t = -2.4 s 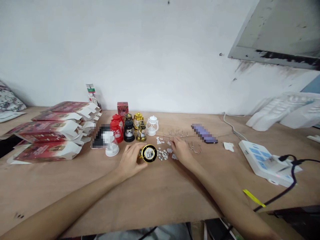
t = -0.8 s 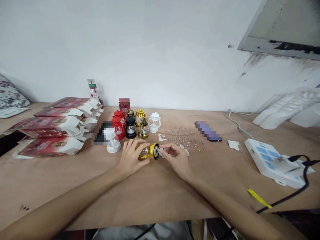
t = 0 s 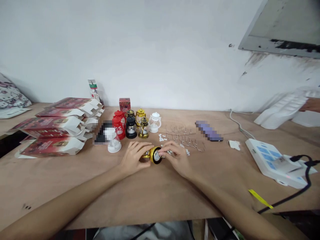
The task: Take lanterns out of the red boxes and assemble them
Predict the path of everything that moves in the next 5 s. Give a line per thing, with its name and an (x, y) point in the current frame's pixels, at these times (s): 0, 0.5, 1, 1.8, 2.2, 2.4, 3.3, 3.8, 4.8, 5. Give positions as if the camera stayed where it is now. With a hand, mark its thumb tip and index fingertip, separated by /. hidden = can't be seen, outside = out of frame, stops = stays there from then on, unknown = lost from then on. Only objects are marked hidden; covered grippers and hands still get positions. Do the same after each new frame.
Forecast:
shiny gold lantern: (151, 155) (151, 155) (151, 156) (150, 152) (149, 147) (147, 146) (146, 148) (144, 149) (146, 154) (146, 154)
small white battery cover: (158, 156) (157, 156) (157, 158) (157, 154) (154, 148) (152, 146) (150, 147) (150, 148) (153, 156) (153, 155)
small white plastic tab: hidden hidden hidden hidden hidden hidden (166, 131) (152, 151) (155, 157) (155, 157)
left hand: (147, 158)/(154, 147) (148, 158)/(154, 147) (150, 158)/(154, 149) (147, 156)/(150, 144) (145, 153)/(147, 141) (143, 153)/(146, 140) (144, 154)/(146, 140) (145, 152)/(146, 143) (146, 154)/(150, 147) (147, 154)/(149, 147)
right hand: (159, 152)/(158, 154) (159, 153)/(158, 154) (157, 155)/(156, 152) (158, 154)/(156, 146) (167, 140)/(165, 141) (167, 136)/(166, 137) (165, 131)/(163, 132) (153, 151)/(154, 156) (153, 156)/(155, 159) (154, 157)/(155, 159)

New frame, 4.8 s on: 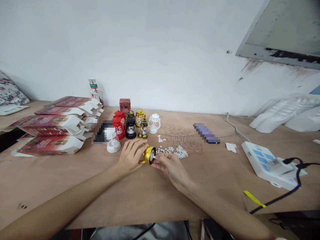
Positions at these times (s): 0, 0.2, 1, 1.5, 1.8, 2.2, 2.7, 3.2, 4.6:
shiny gold lantern: (146, 155) (146, 154) (146, 155) (146, 155) (146, 156) (147, 155) (147, 153) (143, 147) (151, 150)
small white battery cover: (152, 156) (153, 156) (153, 156) (153, 157) (153, 158) (151, 155) (151, 153) (145, 145) hidden
thin wire lantern handle: hidden hidden hidden hidden hidden hidden (183, 130) (173, 133) (169, 144)
left hand: (145, 155)/(149, 147) (146, 154)/(149, 147) (147, 154)/(150, 147) (146, 155)/(149, 147) (148, 156)/(150, 148) (148, 161)/(154, 154) (150, 157)/(151, 147) (145, 152)/(148, 147) (147, 157)/(138, 146)
right hand: (153, 156)/(155, 159) (153, 157)/(155, 159) (153, 157)/(155, 162) (155, 157)/(155, 160) (154, 159)/(158, 162) (189, 130)/(184, 127) (189, 133)/(184, 128) (174, 130)/(173, 130) (173, 140)/(174, 145)

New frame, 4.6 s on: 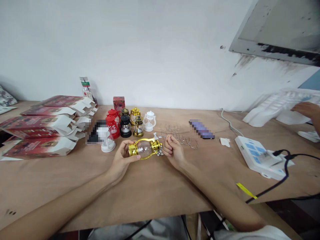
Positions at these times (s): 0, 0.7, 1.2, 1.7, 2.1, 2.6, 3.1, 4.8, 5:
red cardboard lantern box: (38, 125) (38, 125) (38, 125) (38, 125) (38, 125) (38, 125) (38, 125) (77, 73) (141, 76)
thin wire lantern handle: (163, 142) (163, 143) (162, 145) (162, 147) (161, 146) (161, 143) (148, 139) hidden hidden
left hand: (141, 156)/(132, 145) (142, 158)/(133, 146) (140, 160)/(132, 146) (140, 161)/(133, 146) (139, 160)/(132, 146) (141, 159)/(133, 146) (143, 161)/(139, 150) (90, 104)/(60, 49) (145, 98)/(139, 76)
right hand: (167, 137)/(169, 142) (165, 139)/(167, 144) (163, 140)/(166, 145) (164, 140)/(165, 145) (161, 140)/(163, 145) (162, 137)/(164, 143) (147, 139)/(148, 144) (146, 107)/(137, 84) (151, 90)/(143, 79)

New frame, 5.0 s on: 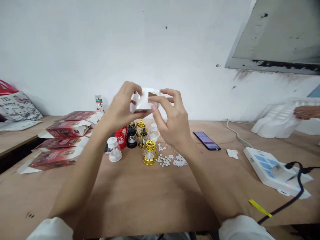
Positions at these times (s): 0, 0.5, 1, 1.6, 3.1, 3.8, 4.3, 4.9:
shiny gold lantern: (150, 153) (150, 153) (150, 153) (150, 153) (150, 153) (150, 153) (147, 157) (165, 115)
red cardboard lantern box: (147, 100) (152, 111) (154, 110) (148, 113) (147, 100) (143, 103) (143, 107) (156, 145)
left hand: (150, 114)/(145, 97) (148, 119)/(151, 108) (151, 120)/(152, 108) (154, 115)/(153, 112) (145, 107)/(137, 89) (148, 114)/(134, 96) (145, 118)/(141, 98) (162, 140)/(151, 124)
right hand: (155, 108)/(148, 100) (162, 114)/(161, 122) (164, 113)/(160, 103) (162, 109)/(159, 108) (149, 122)/(146, 121) (161, 110)/(163, 95) (149, 158)/(143, 156) (175, 106)/(168, 106)

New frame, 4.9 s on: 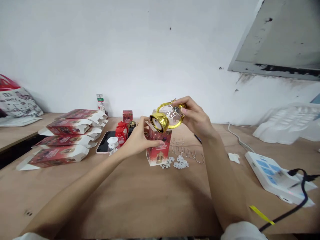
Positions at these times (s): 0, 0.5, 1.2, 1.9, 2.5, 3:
shiny gold lantern: (169, 117) (162, 132) (154, 144) (154, 147) (154, 147) hidden
red cardboard lantern box: (158, 146) (155, 152) (152, 154) stops
left hand: (164, 142)/(153, 124) (161, 153)/(155, 133) (151, 157)/(154, 141) (150, 156)/(156, 139) (150, 156)/(158, 136) (150, 156)/(156, 143)
right hand: (178, 108)/(171, 107) (162, 135)/(161, 129) (154, 150)/(150, 146) (165, 133)/(157, 135) (162, 133)/(154, 127) (154, 145)/(147, 132)

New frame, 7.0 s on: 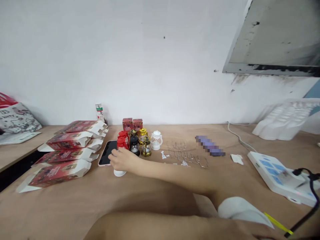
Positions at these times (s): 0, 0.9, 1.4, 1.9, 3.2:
white lantern: (119, 168) (156, 177) (159, 172) (181, 151) (174, 152)
right hand: (112, 162)/(115, 164) (145, 174)/(145, 167) (147, 172)/(149, 165) (171, 152)/(174, 145) (167, 158)/(175, 149)

